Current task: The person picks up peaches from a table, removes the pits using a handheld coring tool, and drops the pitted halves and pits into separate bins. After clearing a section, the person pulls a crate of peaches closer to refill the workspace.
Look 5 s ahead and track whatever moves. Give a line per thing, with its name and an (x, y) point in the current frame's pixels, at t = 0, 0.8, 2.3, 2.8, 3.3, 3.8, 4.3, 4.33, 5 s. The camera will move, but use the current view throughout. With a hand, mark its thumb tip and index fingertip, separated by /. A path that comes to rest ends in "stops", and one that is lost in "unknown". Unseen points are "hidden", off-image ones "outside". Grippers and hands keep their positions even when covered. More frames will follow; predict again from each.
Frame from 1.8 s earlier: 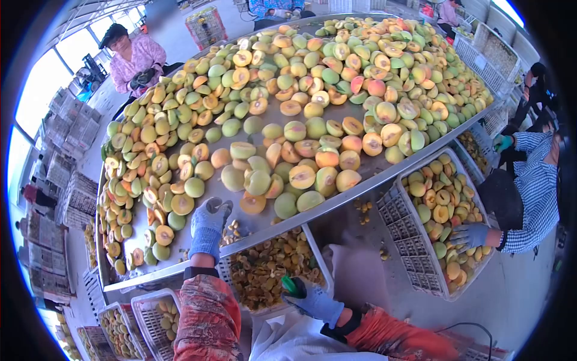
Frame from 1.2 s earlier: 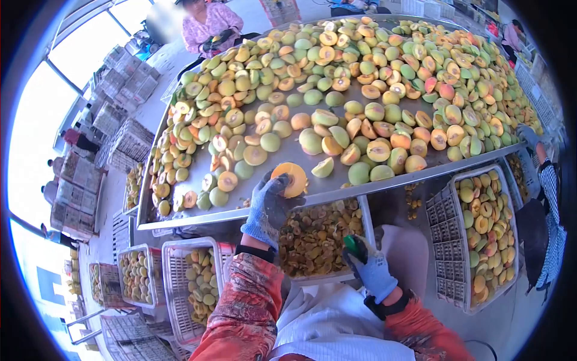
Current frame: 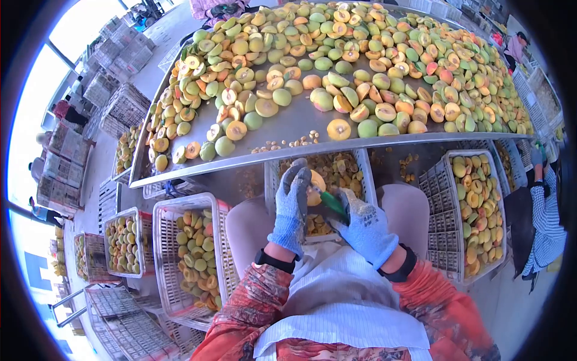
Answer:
green-handled coring tool: (332, 202) (342, 199) (359, 200) (331, 205) (339, 212) (341, 223) (346, 216) (345, 216) (344, 205)
orange peach half: (313, 186) (331, 178) hidden hidden hidden hidden hidden hidden hidden
yellow-green peach half: (339, 130) (339, 130) (270, 155) (311, 193) (309, 190) (323, 203) (331, 201) (331, 201) (326, 198)
left hand: (303, 174)/(304, 164) (328, 158)/(338, 166) (270, 134)/(287, 132) (301, 177)/(313, 175) (307, 176)/(309, 164) (327, 185)/(332, 184) (338, 179)/(345, 181) (338, 179)/(345, 181) (339, 167)/(347, 176)
right hand: (328, 222)/(337, 206) (343, 218)/(331, 213) (354, 215)/(358, 208) (351, 219)/(344, 193) (339, 233)/(335, 227) (341, 244)/(343, 228) (344, 236)/(345, 227) (343, 236)/(344, 227) (343, 216)/(347, 198)

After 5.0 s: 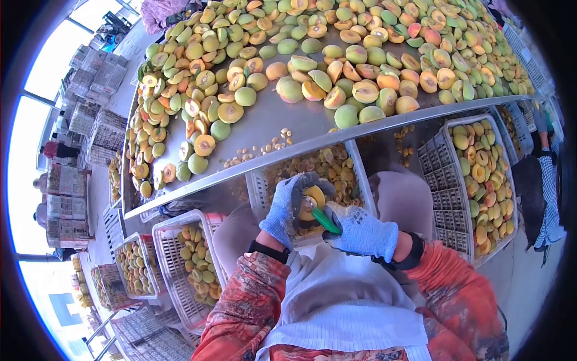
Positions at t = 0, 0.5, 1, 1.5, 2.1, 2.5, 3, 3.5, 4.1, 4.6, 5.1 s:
green-handled coring tool: (324, 219) (320, 198) (326, 192) (321, 221) (318, 222) (329, 222) (288, 229) (299, 251) (309, 238) (320, 197) (302, 206)
yellow-green peach half: (311, 202) (294, 172) (224, 201) hidden hidden hidden hidden hidden hidden hidden hidden
yellow peach half: (205, 144) (205, 144) (205, 144) (205, 144) (212, 149) (195, 200) (257, 228) (274, 234) (292, 215) (266, 186) (274, 216)
left hand: (311, 177)/(324, 184) (277, 155)/(292, 151) (221, 197)/(223, 181) (173, 171)/(172, 165) (215, 151)/(206, 132) (190, 207)/(191, 189) (231, 208)/(260, 196) (260, 216)/(270, 205) (289, 192)/(296, 191) (249, 167)/(269, 161) (271, 215)/(270, 196)
right hand: (325, 232)/(326, 211) (317, 218)/(314, 197) (321, 207)/(336, 191) (318, 240)/(325, 231) (318, 239)/(321, 225) (325, 244)/(328, 235) (299, 238)/(293, 216) (301, 265)/(299, 243) (307, 265)/(310, 249) (314, 221)/(314, 211) (299, 223)/(300, 203)

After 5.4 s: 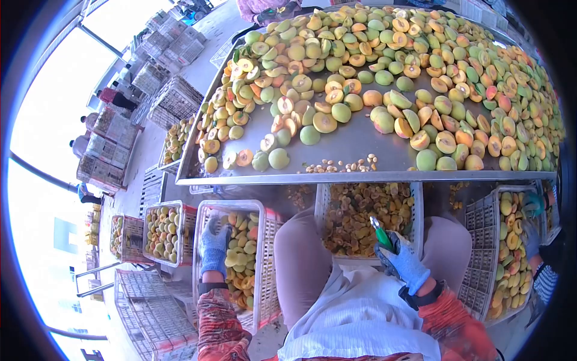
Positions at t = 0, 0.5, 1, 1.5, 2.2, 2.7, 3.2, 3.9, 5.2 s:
green-handled coring tool: (382, 236) (386, 229) (363, 243) (367, 252) (367, 249) (362, 261) (386, 247) (382, 231) (356, 263)
green peach half: (279, 159) (288, 148) (346, 229) (353, 241) (357, 228) (355, 234) (344, 215) hidden hidden
green peach half: (309, 135) (309, 135) (309, 135) (309, 135) (309, 135) (309, 135) (309, 135) (309, 135) (346, 245)
left hand: (230, 221)/(223, 214) (290, 149)/(286, 141) (338, 205)/(350, 197) (342, 218)/(351, 205) (347, 210)/(352, 201) (346, 219)/(352, 210) (334, 196)/(354, 191) (235, 181)/(234, 175) (339, 231)/(347, 219)
right hand: (377, 249)/(380, 241) (381, 242)/(385, 235) (368, 257)/(375, 230) (368, 264)/(377, 242) (370, 267)/(382, 238) (355, 284)/(359, 269) (378, 266)/(371, 257) (378, 243)/(381, 239) (350, 282)/(365, 256)

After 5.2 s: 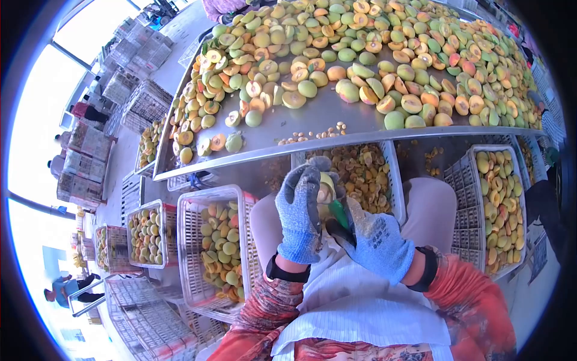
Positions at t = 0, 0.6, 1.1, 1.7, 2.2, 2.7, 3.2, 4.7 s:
green-handled coring tool: (338, 213) (339, 220) (339, 206) (331, 203) (335, 224) (346, 216) (363, 182) (348, 195)
green peach half: (324, 189) (321, 206) (313, 197) (312, 196) (322, 203) (332, 201) (315, 175) hidden
large yellow peach half: (294, 99) (294, 99) (294, 99) (294, 99) (294, 99) (294, 99) (294, 99) (329, 179)
left hand: (314, 174)/(320, 165) (312, 193)/(316, 178) (303, 190)/(314, 166) (301, 176)/(304, 168) (313, 185)/(318, 179) (329, 177)/(339, 180) (300, 155)/(321, 154) (321, 167)/(329, 157)
right hand: (335, 235)/(346, 205) (335, 238)/(343, 214) (349, 218)/(347, 192) (341, 226)/(344, 199) (341, 242)/(343, 219) (352, 235)/(348, 223) (357, 202)/(357, 198) (358, 210)/(359, 185)

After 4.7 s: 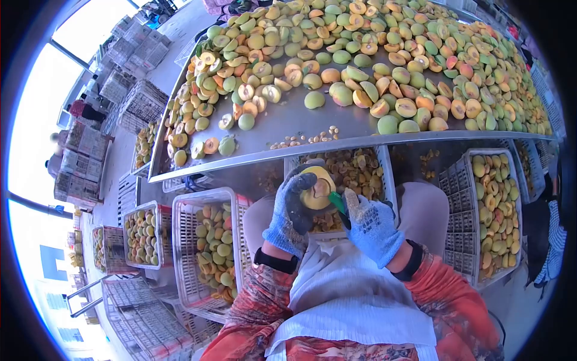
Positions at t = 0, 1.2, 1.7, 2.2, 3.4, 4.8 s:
green-handled coring tool: (337, 202) (343, 222) (339, 199) (353, 198) (353, 216) (356, 196)
large yellow peach half: (316, 188) (333, 198) (245, 198) hidden hidden hidden
green peach half: (314, 99) (314, 99) (314, 99) (345, 71) (356, 206) hidden
left hand: (309, 175)/(318, 165) (326, 176)/(333, 172) (236, 181)/(248, 176) (312, 99)/(307, 85) (330, 177)/(336, 167) (353, 101)/(343, 90)
right hand: (347, 218)/(348, 193) (343, 244)/(340, 238) (340, 212)/(343, 201) (351, 204)/(359, 198) (350, 233)/(354, 209) (356, 206)/(362, 200)

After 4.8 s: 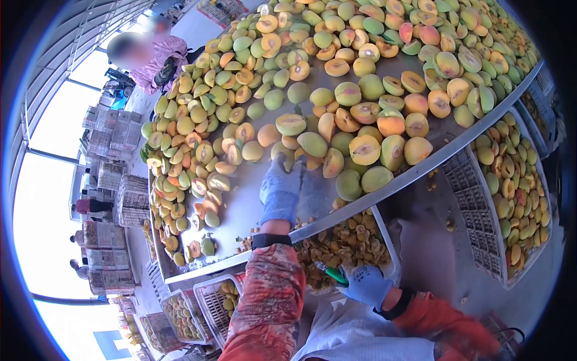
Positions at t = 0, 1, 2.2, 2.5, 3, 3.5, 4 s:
green-handled coring tool: (335, 274) (304, 322) (301, 326) (303, 338) (287, 326) (323, 299) (335, 270)
orange peach half: (307, 159) (279, 325) (276, 329) (289, 327) (268, 316) (270, 274) hidden
left hand: (296, 171)/(280, 159) (266, 318)/(276, 305) (264, 317)/(275, 307) (277, 313)/(284, 305) (253, 300)/(262, 293) (243, 259)/(265, 253) (227, 226)/(218, 214)
right hand: (337, 286)/(345, 274) (318, 328)/(308, 315) (303, 342)/(308, 326) (307, 350)/(309, 334) (289, 344)/(288, 329) (328, 299)/(320, 286) (334, 279)/(342, 269)

